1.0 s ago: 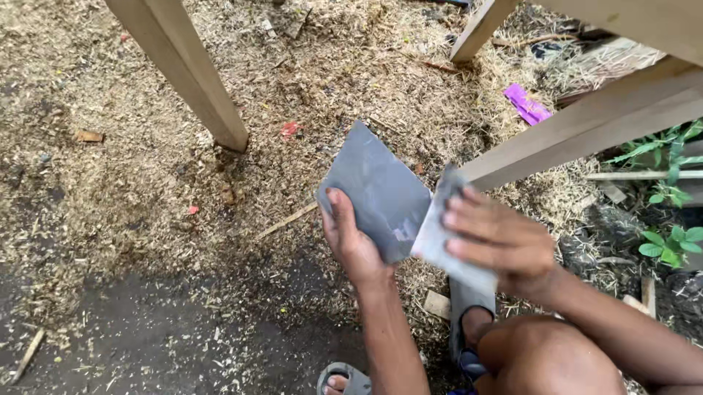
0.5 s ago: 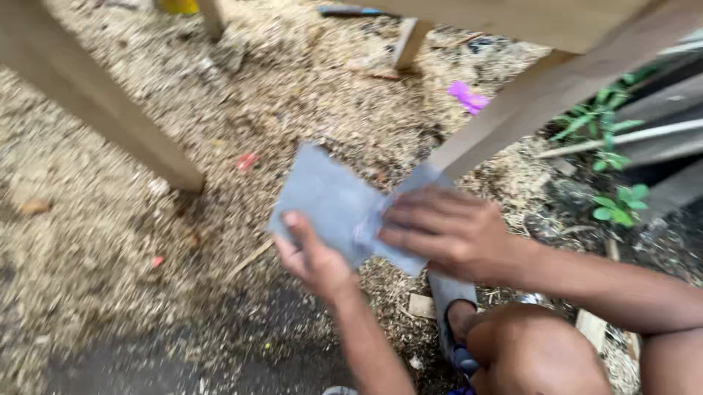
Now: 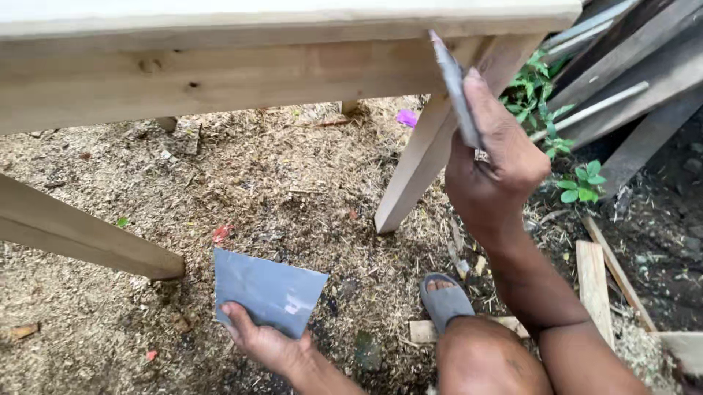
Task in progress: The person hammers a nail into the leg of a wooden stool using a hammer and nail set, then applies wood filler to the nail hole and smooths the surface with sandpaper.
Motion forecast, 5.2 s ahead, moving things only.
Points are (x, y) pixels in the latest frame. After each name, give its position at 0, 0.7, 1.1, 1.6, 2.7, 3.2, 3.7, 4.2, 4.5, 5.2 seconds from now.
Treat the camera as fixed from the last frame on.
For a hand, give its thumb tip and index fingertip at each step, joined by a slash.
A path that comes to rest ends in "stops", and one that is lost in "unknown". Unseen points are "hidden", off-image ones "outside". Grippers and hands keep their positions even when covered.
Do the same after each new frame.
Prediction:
gray trapezoid metal putty plate: (267, 291) (303, 257) (286, 289) (233, 334) (222, 329) (219, 261) (203, 278) (190, 323) (191, 328) (181, 328)
gray rectangular metal putty scraper: (456, 93) (372, 281) (369, 246) (304, 291) (313, 130) (301, 264) (290, 295) (309, 107) (322, 109) (272, 270)
left hand: (222, 309)/(225, 294) (260, 281)/(270, 264) (238, 327)/(244, 299) (183, 374)/(189, 362) (174, 339)/(187, 323) (167, 292)/(173, 271) (144, 313)/(161, 290) (128, 353)/(142, 332) (128, 358)/(143, 333) (112, 371)/(139, 334)
right hand: (469, 119)/(470, 84) (387, 304)/(370, 280) (391, 247)/(358, 253) (318, 291)/(285, 299) (314, 159)/(284, 137) (304, 284)/(292, 273) (289, 288)/(272, 292) (305, 128)/(274, 113) (320, 125)/(279, 102) (270, 268)/(239, 279)

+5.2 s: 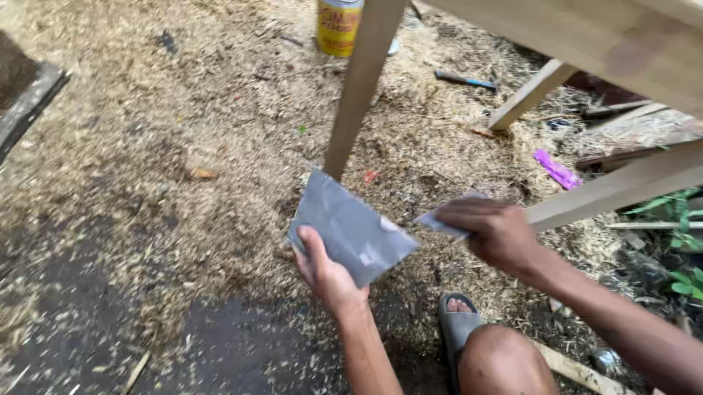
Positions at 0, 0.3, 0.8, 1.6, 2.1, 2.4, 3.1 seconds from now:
gray trapezoid metal putty plate: (349, 227) (304, 217) (257, 260) (306, 183) (242, 161) (235, 144) (259, 160)
gray rectangular metal putty scraper: (456, 215) (396, 264) (451, 9) (371, 193) (331, 196) (406, 118) (428, 85)
left hand: (304, 230)/(303, 217) (255, 237)/(256, 238) (212, 275)/(217, 267) (256, 184)/(267, 175) (194, 149)/(202, 149) (179, 126)/(177, 139) (223, 131)/(242, 135)
right hand: (450, 213)/(425, 210) (409, 245)/(375, 240) (440, 27)/(422, 1) (371, 204)/(358, 185) (334, 211)/(312, 178) (394, 130)/(388, 111) (401, 98)/(406, 81)

